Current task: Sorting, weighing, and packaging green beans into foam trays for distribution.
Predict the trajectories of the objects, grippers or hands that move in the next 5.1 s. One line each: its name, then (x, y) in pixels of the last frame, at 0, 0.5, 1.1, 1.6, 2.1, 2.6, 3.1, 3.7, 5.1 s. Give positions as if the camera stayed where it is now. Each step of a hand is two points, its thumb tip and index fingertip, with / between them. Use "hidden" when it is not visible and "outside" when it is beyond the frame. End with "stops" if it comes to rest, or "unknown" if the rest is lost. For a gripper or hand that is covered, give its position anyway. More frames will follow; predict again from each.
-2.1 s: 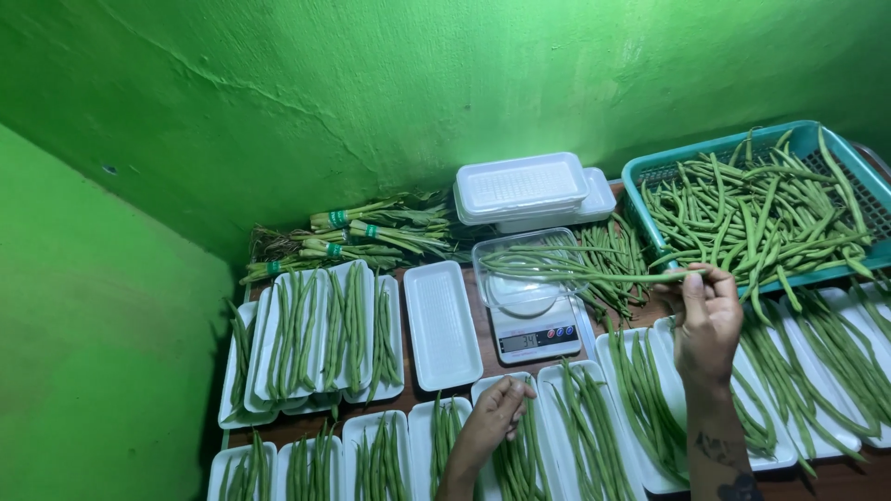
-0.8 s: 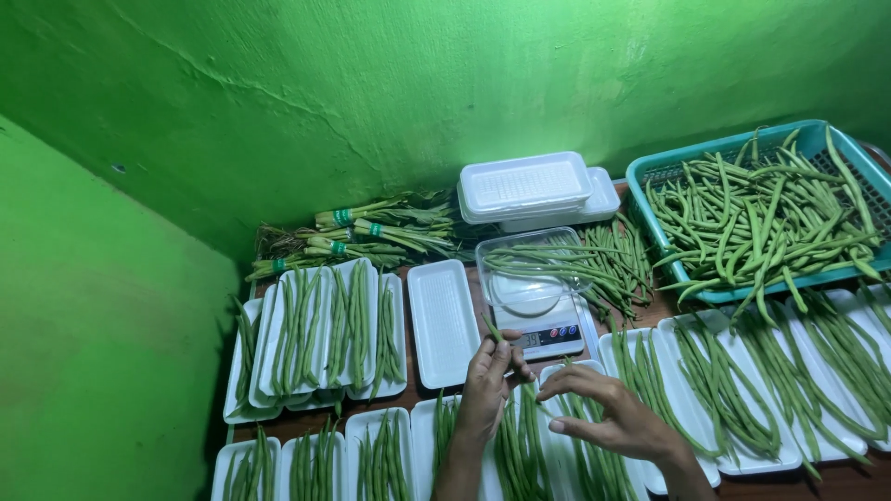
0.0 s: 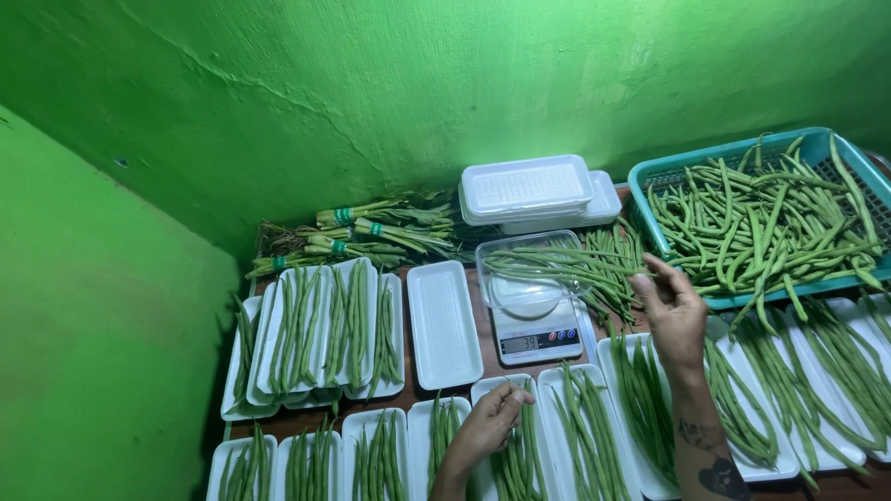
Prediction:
long green bean: hidden hidden hidden hidden (784, 266) (581, 352) (609, 358) (552, 247) (552, 247)
left hand: (521, 391)/(534, 405) (513, 387)/(527, 395) (511, 388)/(525, 393) (512, 387)/(526, 392) (516, 388)/(529, 394) (579, 364)/(593, 352) (551, 387)/(573, 392) (481, 371)/(496, 363) (465, 374)/(479, 367)
right hand: (636, 279)/(646, 256) (665, 313)/(691, 280) (696, 292)/(696, 270) (680, 294)/(694, 280) (840, 261)/(840, 261) (577, 342)/(579, 346) (673, 308)/(669, 321) (638, 291)/(647, 273) (674, 273)/(677, 252)

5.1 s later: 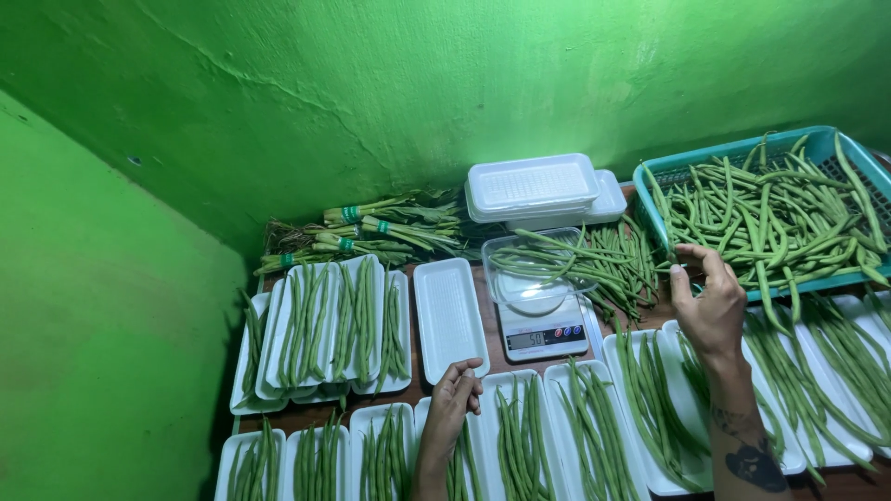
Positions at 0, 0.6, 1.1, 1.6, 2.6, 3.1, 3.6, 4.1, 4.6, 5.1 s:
white foam tray: (451, 319) (451, 319) (450, 320) (438, 324) (532, 344) (533, 343) (532, 350) (538, 353) (542, 364) (532, 354)
bunch of green beans: (544, 257) (543, 258) (540, 257) (537, 266) (527, 352) (530, 351) (534, 364) (537, 368) (532, 382) (523, 362)
left hand: (471, 369)/(484, 362) (441, 357)/(444, 345) (431, 347)/(418, 327) (418, 354)/(409, 333) (533, 373)/(521, 336) (538, 375)/(524, 346) (543, 399)/(553, 392) (538, 367)/(526, 390) (530, 367)/(533, 371) (521, 362)/(501, 384)
right hand: (679, 270)/(682, 249) (572, 283)/(578, 235) (552, 270)/(547, 253) (563, 279)/(560, 265) (541, 349)/(545, 310) (563, 335)/(577, 306) (542, 347)/(540, 343) (545, 339)/(547, 327) (644, 314)/(649, 301) (572, 357)/(564, 327)

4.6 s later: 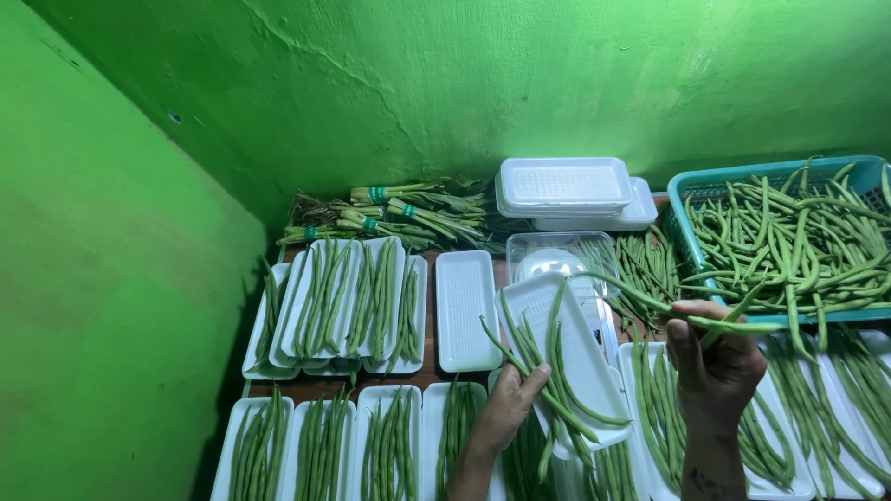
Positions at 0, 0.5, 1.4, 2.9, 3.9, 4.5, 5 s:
white foam tray: (561, 362) (551, 351) (550, 348) (547, 357) (543, 351) stops
bunch of green beans: (553, 379) (544, 358) (546, 342) (547, 350) (543, 341) stops
left hand: (547, 365)/(548, 368) (537, 358)/(515, 378) (537, 350)/(508, 317) (530, 352)/(523, 323) (532, 354)/(530, 334) (542, 361)/(521, 331) (541, 360)/(521, 330)
right hand: (676, 323)/(682, 310) (591, 359)/(585, 328) (555, 359)/(564, 355) (574, 384)/(573, 353) (561, 388)/(570, 366) (594, 386)/(593, 361) (574, 400)/(575, 379)

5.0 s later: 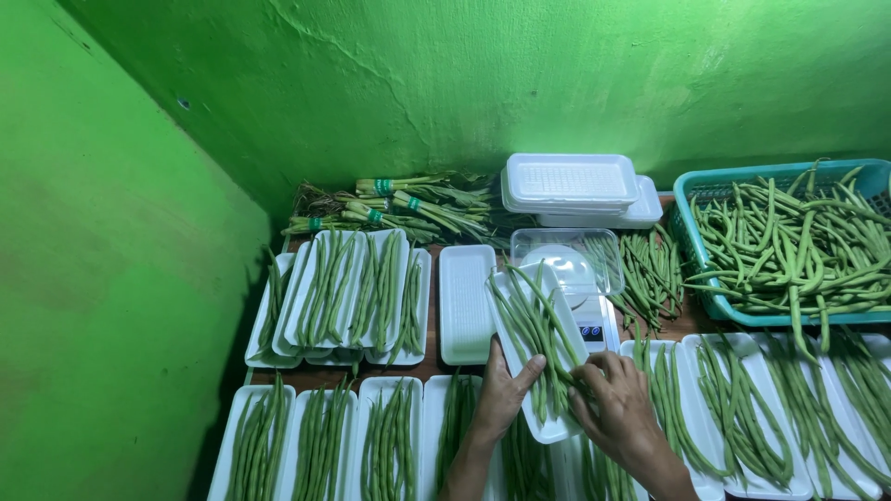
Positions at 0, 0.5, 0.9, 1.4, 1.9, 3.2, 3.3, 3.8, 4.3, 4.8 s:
white foam tray: (540, 351) (537, 350) (539, 357) (510, 375) (348, 448) (356, 282) stops
bunch of green beans: (540, 342) (537, 345) (538, 353) (508, 375) (346, 446) (357, 279) (355, 279) stops
left hand: (541, 355)/(521, 326) (529, 352)/(516, 325) (538, 357)/(518, 326) (470, 356)/(464, 348) (309, 426)/(316, 413) (381, 271)/(357, 252) (372, 272)/(356, 254) (386, 282)/(373, 264) (472, 348)/(476, 334) (472, 357)/(476, 344)
right hand: (573, 397)/(575, 376) (578, 395)/(572, 369) (573, 381)/(581, 350) (554, 386)/(551, 356) (569, 394)/(563, 374) (584, 388)/(577, 371) (588, 388)/(581, 369) (597, 385)/(592, 365) (755, 327)/(767, 306) (714, 281)/(721, 276)

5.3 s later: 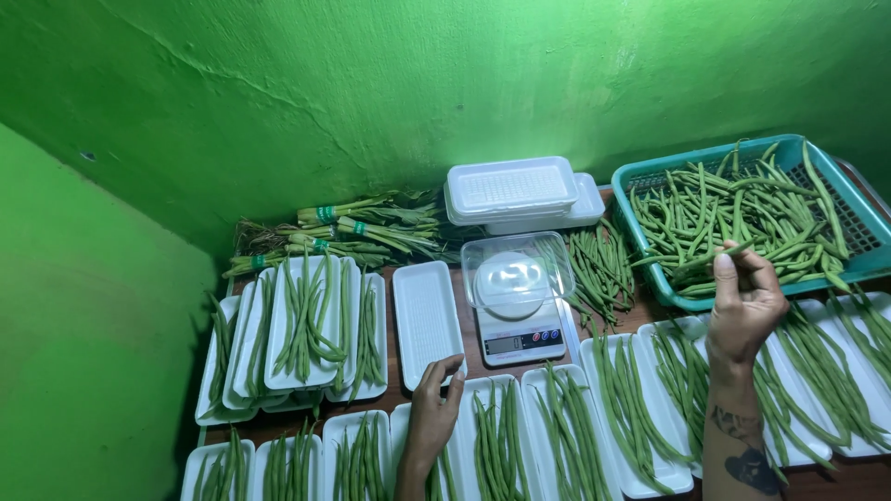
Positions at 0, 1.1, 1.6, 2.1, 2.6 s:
slender green bean: (713, 257) (568, 355) (543, 266) (528, 280) (523, 282)
left hand: (459, 373)/(465, 357) (543, 383)/(555, 373) (486, 373)/(497, 368) stops
right hand: (724, 257)/(729, 248) (600, 324)/(596, 314) (594, 270)/(597, 260) (570, 293)/(575, 272) (687, 250)/(694, 243)

